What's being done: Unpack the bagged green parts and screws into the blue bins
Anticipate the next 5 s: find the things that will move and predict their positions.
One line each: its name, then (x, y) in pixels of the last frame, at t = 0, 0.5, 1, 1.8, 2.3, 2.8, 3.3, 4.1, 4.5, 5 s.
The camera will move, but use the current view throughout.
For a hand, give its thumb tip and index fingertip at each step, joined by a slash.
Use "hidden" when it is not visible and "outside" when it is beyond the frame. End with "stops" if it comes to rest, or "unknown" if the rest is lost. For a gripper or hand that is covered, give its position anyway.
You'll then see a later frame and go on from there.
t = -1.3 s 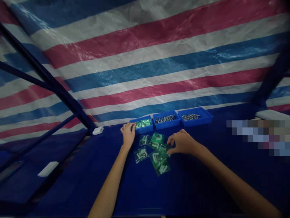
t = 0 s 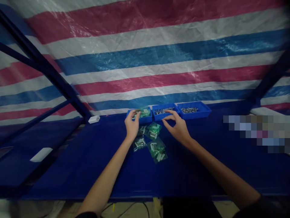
small green parts bag: (154, 130) (154, 130) (160, 127) (155, 123) (158, 127) (133, 112) (135, 115) hidden hidden hidden
small green parts bag: hidden hidden hidden hidden hidden (155, 130) (155, 129) (158, 124) (148, 115) (143, 114)
left hand: (140, 113)/(140, 112) (143, 111)/(143, 111) (159, 123)/(160, 120) (155, 121)/(157, 126) (161, 128)/(155, 131) (131, 112)/(132, 107) (139, 116)/(139, 114) (155, 124)/(155, 126) (148, 116)/(148, 116) (145, 114)/(145, 114)
right hand: (164, 121)/(164, 112) (162, 127)/(158, 123) (160, 132)/(163, 127) (160, 129)/(158, 122) (162, 128)/(159, 123) (162, 125)/(159, 123) (158, 135)/(153, 129) (161, 128)/(161, 122) (162, 123)/(162, 118) (156, 133)/(156, 130)

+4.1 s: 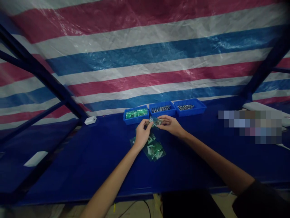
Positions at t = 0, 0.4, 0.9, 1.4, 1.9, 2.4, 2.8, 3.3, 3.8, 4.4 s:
small green parts bag: (155, 122) (144, 114) (140, 113) hidden hidden hidden hidden hidden hidden hidden
small green parts bag: (151, 139) (151, 139) (151, 139) (150, 132) (154, 122) (130, 106) (130, 105) (131, 113) (133, 113) hidden
small green parts bag: (153, 150) (153, 150) (153, 150) (153, 150) (153, 150) (153, 150) (153, 150) (153, 150) (153, 150) (158, 128)
left hand: (152, 122)/(152, 124) (145, 115)/(145, 115) (142, 112)/(142, 113) (140, 113)/(140, 113) (153, 121)/(151, 121) (131, 105)/(132, 105) (129, 103)/(130, 103) (131, 113)/(132, 114) (132, 115)/(132, 116) (153, 130)/(150, 124)
right hand: (158, 126)/(158, 120) (159, 121)/(159, 116) (154, 131)/(153, 128) (153, 131)/(154, 131) (156, 125)/(156, 120) (155, 123)/(154, 118) (156, 121)/(154, 120) (157, 120)/(155, 121) (150, 135)/(150, 133) (154, 135)/(154, 129)

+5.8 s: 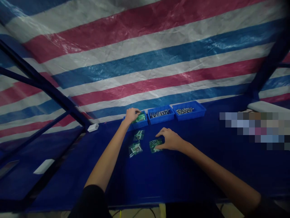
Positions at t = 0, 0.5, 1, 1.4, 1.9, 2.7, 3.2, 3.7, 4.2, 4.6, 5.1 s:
small green parts bag: (156, 145) (155, 129) (152, 131) (137, 119) (139, 117) hidden hidden hidden hidden hidden hidden
small green parts bag: (139, 135) (139, 135) (139, 135) (139, 135) (139, 135) (150, 140) (149, 138) (149, 138) (152, 142) (150, 133) (146, 136)
left hand: (140, 113)/(142, 113) (153, 126)/(151, 125) (152, 133)/(152, 131) (138, 119)/(138, 121) (141, 120)/(142, 119) (149, 132)/(149, 128) (140, 116)/(140, 116) (142, 117)/(142, 116) (151, 142)/(150, 138) (150, 138)/(148, 141) (143, 136)/(140, 137)
right hand: (156, 149)/(155, 138) (154, 134)/(155, 126) (155, 132)/(154, 127) (155, 130)/(154, 122) (152, 134)/(151, 130) (154, 137)/(154, 131) (154, 136)/(154, 129) (155, 136)/(155, 131) (156, 138)/(155, 133) (152, 137)/(152, 130) (149, 139)/(148, 133)

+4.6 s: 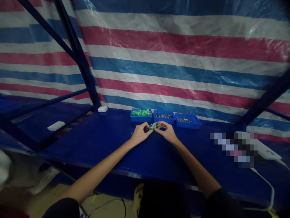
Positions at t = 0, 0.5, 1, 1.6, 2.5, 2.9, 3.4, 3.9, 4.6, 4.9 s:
small green parts bag: (153, 126) (150, 127) (141, 113) (138, 113) hidden hidden hidden hidden hidden hidden
small green parts bag: (136, 136) (136, 136) (136, 136) (136, 136) (144, 132) (147, 128) (152, 128) (145, 112) stops
left hand: (153, 130)/(150, 131) (148, 126)/(145, 126) (140, 117)/(140, 117) (137, 115)/(138, 116) (144, 130)/(144, 130) (149, 127)/(146, 128) (149, 129)/(150, 131) (146, 112)/(147, 111) (147, 115)/(149, 112) (148, 113)/(148, 113)
right hand: (155, 129)/(155, 125) (152, 129)/(152, 125) (154, 127)/(152, 126) (152, 128)/(150, 129) (147, 136)/(146, 130) (150, 130)/(150, 127) (156, 129)/(155, 131) (155, 124)/(157, 118) (152, 127)/(152, 125) (154, 127)/(153, 125)

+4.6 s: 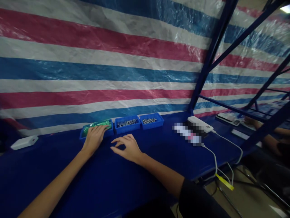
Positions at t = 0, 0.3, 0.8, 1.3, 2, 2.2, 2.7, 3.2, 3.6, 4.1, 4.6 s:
blue bin (small screws): (151, 121) (151, 121) (151, 121) (151, 121) (151, 121) (151, 121) (151, 121) (152, 123) (160, 132) (158, 128) (157, 132)
pile of small silver screws: (150, 121) (150, 121) (150, 121) (150, 121) (150, 121) (150, 121) (150, 121) (149, 123) (159, 132) (155, 134) (151, 136)
left hand: (106, 131)/(109, 127) (108, 129)/(107, 127) (106, 130)/(108, 130) (113, 133)/(111, 131) (119, 149)/(116, 140) (118, 150)/(118, 149) (119, 162)/(118, 159) (120, 161)/(121, 157) (146, 158)/(148, 149) (164, 132)/(162, 128) (163, 141)/(155, 132)
right hand: (111, 148)/(111, 144) (114, 146)/(114, 143) (116, 148)/(114, 148) (115, 149)/(112, 146) (127, 137)/(125, 140) (126, 141)/(126, 145) (144, 146)/(140, 149) (158, 131)/(158, 121) (165, 140)/(163, 134) (167, 135)/(166, 134) (163, 143)/(168, 128)

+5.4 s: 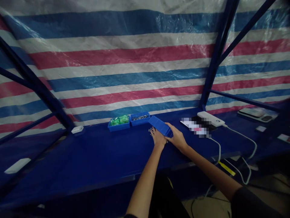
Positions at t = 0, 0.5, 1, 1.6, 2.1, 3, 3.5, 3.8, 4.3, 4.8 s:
blue bin (small screws): (160, 126) (161, 119) (162, 114) stops
blue bin (grey metal parts): (140, 119) (140, 119) (138, 118) (139, 120) (139, 123) (147, 127) (141, 128) (142, 129) (152, 118) (140, 116)
pile of small silver screws: (153, 132) (159, 135) (162, 135) stops
pile of grey metal sleeves: (140, 117) (140, 117) (137, 118) (140, 119) (139, 122) hidden hidden hidden (151, 139) (145, 140)
left hand: (167, 133)/(162, 126) (165, 130)/(164, 127) (153, 118)/(151, 115) (149, 121)/(149, 120) (145, 128)/(146, 124) (148, 132)/(147, 126) unknown

